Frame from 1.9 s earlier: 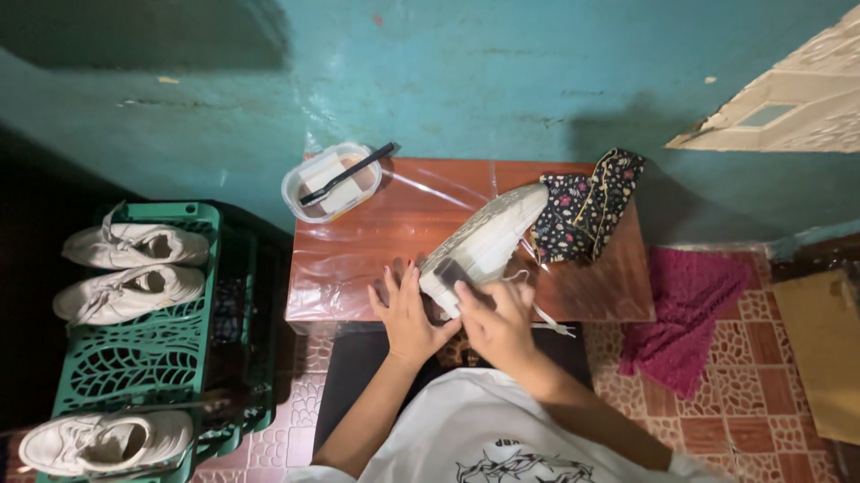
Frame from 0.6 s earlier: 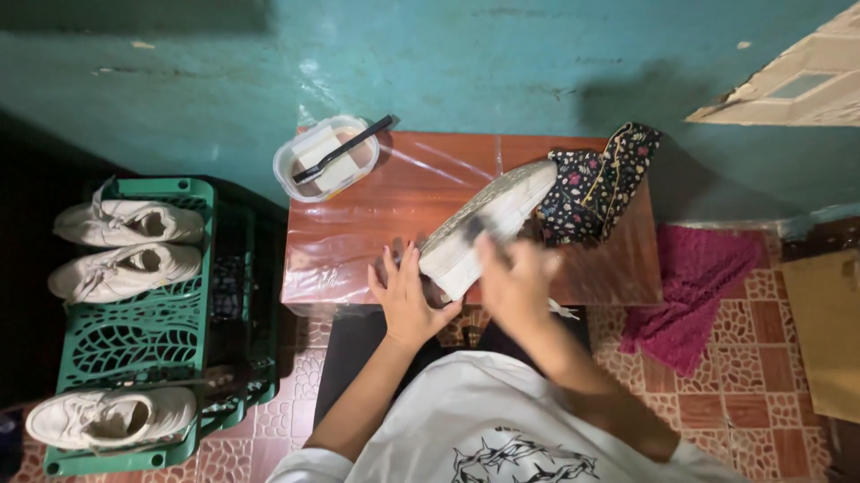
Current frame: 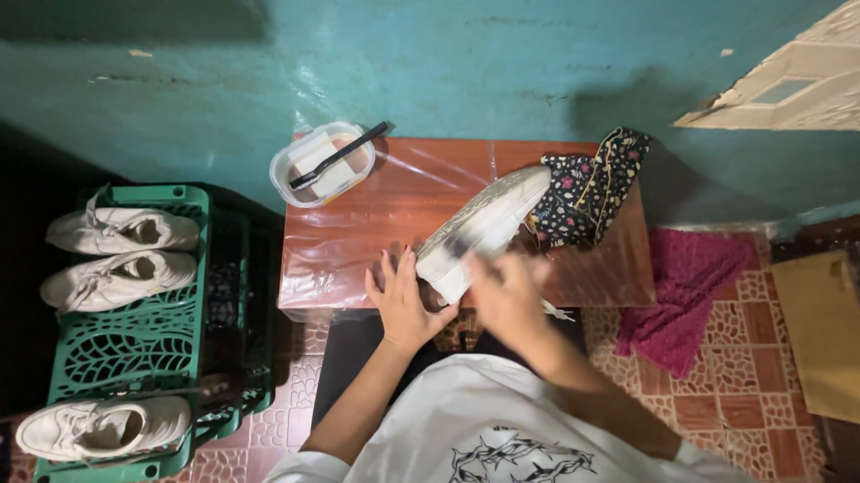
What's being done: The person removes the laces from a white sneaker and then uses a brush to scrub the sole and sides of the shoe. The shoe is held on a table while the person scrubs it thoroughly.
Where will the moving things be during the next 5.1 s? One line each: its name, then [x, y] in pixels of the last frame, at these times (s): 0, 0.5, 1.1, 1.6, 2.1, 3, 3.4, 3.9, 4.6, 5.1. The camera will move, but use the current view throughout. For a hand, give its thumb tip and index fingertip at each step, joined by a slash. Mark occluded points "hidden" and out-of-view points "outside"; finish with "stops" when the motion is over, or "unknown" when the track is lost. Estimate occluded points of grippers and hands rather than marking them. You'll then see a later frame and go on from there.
dark scrub brush: [468, 255] [469, 253] [468, 254] [504, 225] [452, 268] [460, 264] [498, 225] [469, 242] [507, 218] [471, 264]
right hand: [472, 278]/[467, 259] [462, 277]/[471, 259] [468, 281]/[464, 260] [506, 256]/[503, 230] [462, 298]/[447, 279] [469, 295]/[455, 271] [504, 254]/[495, 228] [479, 273]/[465, 247] [512, 248]/[507, 223] [477, 274]/[488, 262]

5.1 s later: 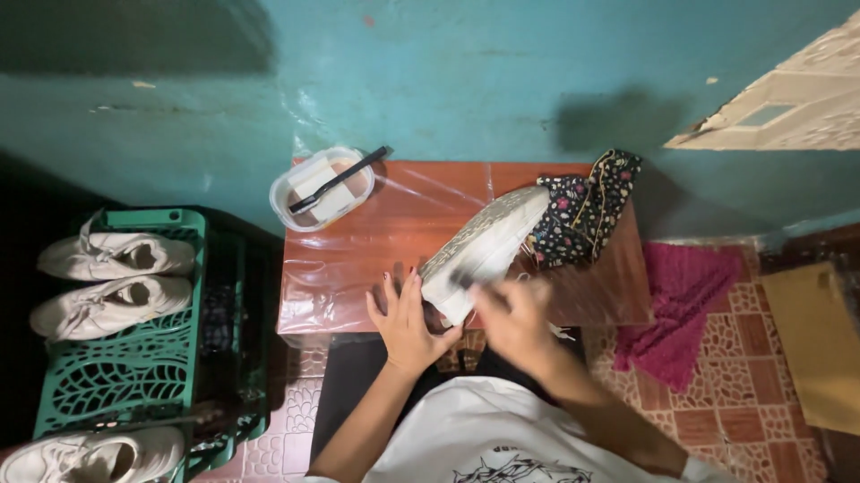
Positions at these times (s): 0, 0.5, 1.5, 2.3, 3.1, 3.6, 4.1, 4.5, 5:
white sneaker: [482, 250] [482, 250] [474, 260] [480, 260] [489, 261] [494, 266] [484, 275] stops
dark scrub brush: [472, 284] [495, 247] [507, 238] [517, 235] [473, 283] [523, 249] [508, 255] [505, 255] [496, 262]
left hand: [464, 322]/[418, 276] [463, 320]/[419, 274] [457, 332]/[410, 280] [462, 326]/[416, 277] [473, 328]/[429, 274] [484, 323]/[438, 263] [466, 338]/[422, 279] [461, 339]/[417, 283] [457, 338]/[414, 285]
right hand: [478, 295]/[488, 282] [491, 255]/[502, 279] [504, 241]/[511, 278] [527, 261]/[519, 235] [485, 313]/[472, 287] [530, 284]/[523, 255] [513, 284]/[505, 264] [516, 291]/[509, 263] [505, 295]/[497, 268]

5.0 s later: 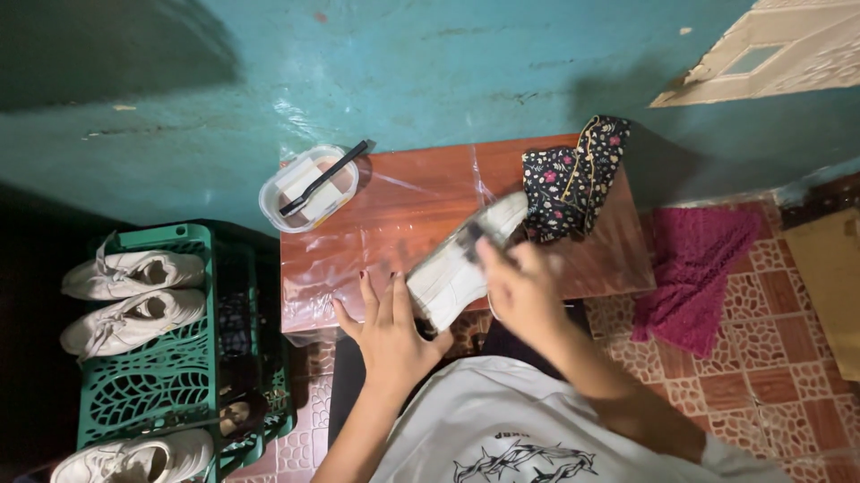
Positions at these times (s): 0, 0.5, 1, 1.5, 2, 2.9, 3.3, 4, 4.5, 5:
dark scrub brush: [478, 243] [455, 267] [472, 251] [437, 293] [466, 251] [498, 241] [469, 283] [471, 285] [492, 251] [460, 277]
right hand: [491, 275]/[479, 249] [466, 294]/[452, 275] [484, 279]/[470, 259] [451, 322]/[433, 304] [476, 286]/[461, 261] [508, 266]/[496, 247] [483, 302]/[472, 291] [477, 310]/[467, 295] [495, 282]/[489, 261] [465, 297]/[457, 284]

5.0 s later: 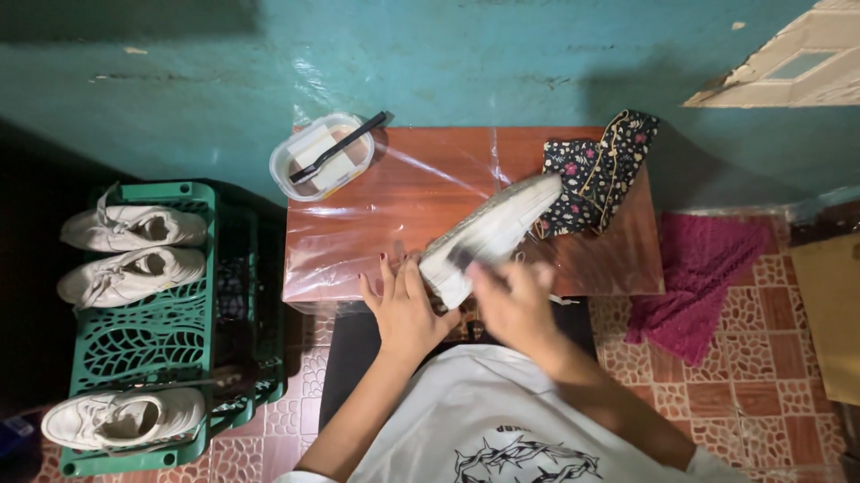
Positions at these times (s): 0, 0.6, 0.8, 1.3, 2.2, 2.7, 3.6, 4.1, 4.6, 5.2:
dark scrub brush: [472, 263] [449, 263] [508, 216] [445, 252] [471, 232] [482, 231] [440, 262] [507, 211] [457, 253] [475, 242]
left hand: [463, 306]/[412, 260] [459, 301]/[415, 259] [458, 305]/[416, 257] [451, 293]/[405, 247] [455, 298]/[403, 244] [454, 296]/[406, 244] [454, 291]/[408, 246] [458, 300]/[411, 247] stops
right hand: [474, 284]/[467, 270] [466, 290]/[450, 267] [509, 246]/[506, 221] [455, 281]/[440, 260] [474, 263]/[464, 237] [488, 260]/[476, 234] [452, 285]/[432, 268] [508, 243]/[506, 217] [464, 281]/[452, 261] [480, 273]/[471, 250]

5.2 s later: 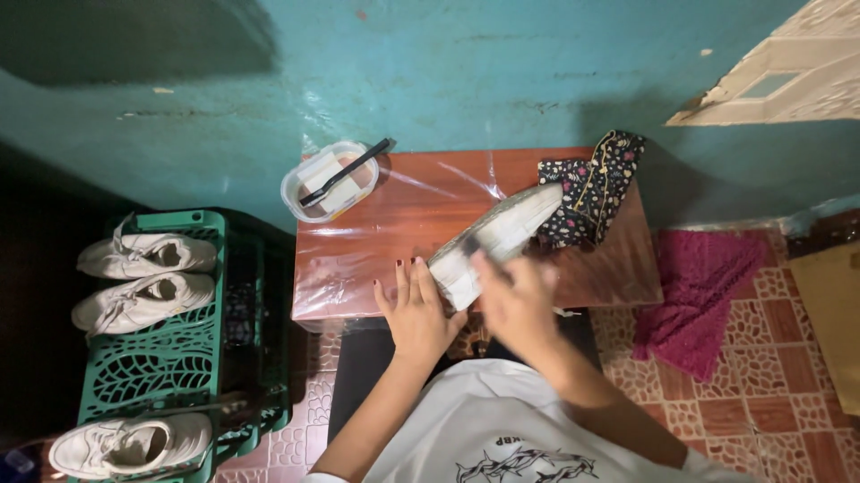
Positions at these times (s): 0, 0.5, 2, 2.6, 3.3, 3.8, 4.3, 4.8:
dark scrub brush: [478, 254] [508, 234] [500, 233] [501, 228] [467, 260] [465, 239] [459, 246] [489, 214]
right hand: [484, 284]/[475, 261] [492, 282]/[480, 264] [506, 266]/[496, 238] [505, 259]/[496, 233] [475, 292]/[460, 268] [481, 265]/[464, 248] [469, 278]/[455, 252] [493, 238]/[482, 212]

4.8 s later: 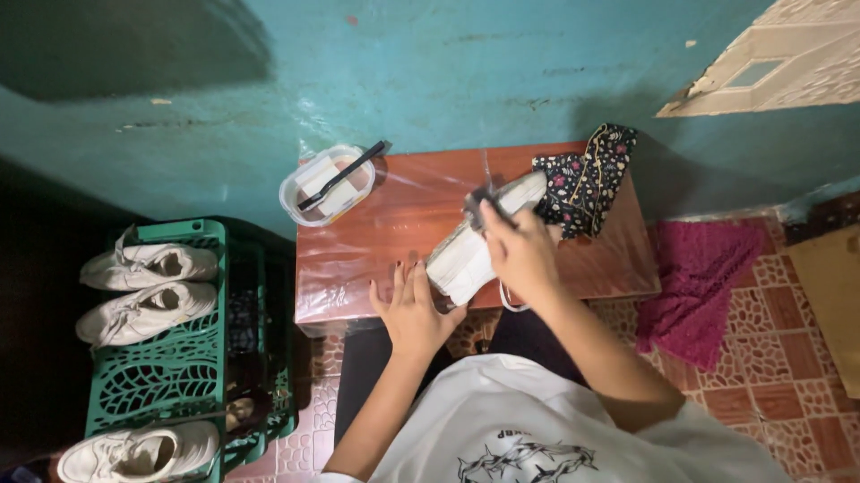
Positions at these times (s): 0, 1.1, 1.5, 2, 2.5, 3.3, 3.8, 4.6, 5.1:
dark scrub brush: [485, 209] [516, 203] [490, 226] [481, 234] [457, 260] [495, 220] [473, 245] [465, 257] [491, 225]
right hand: [490, 233]/[478, 208] [511, 219]/[524, 241] [496, 257]/[484, 229] [494, 260]/[479, 235] [471, 288]/[448, 264] [499, 256]/[489, 227] [484, 273]/[467, 247] [475, 294]/[458, 266] [499, 260]/[487, 228]

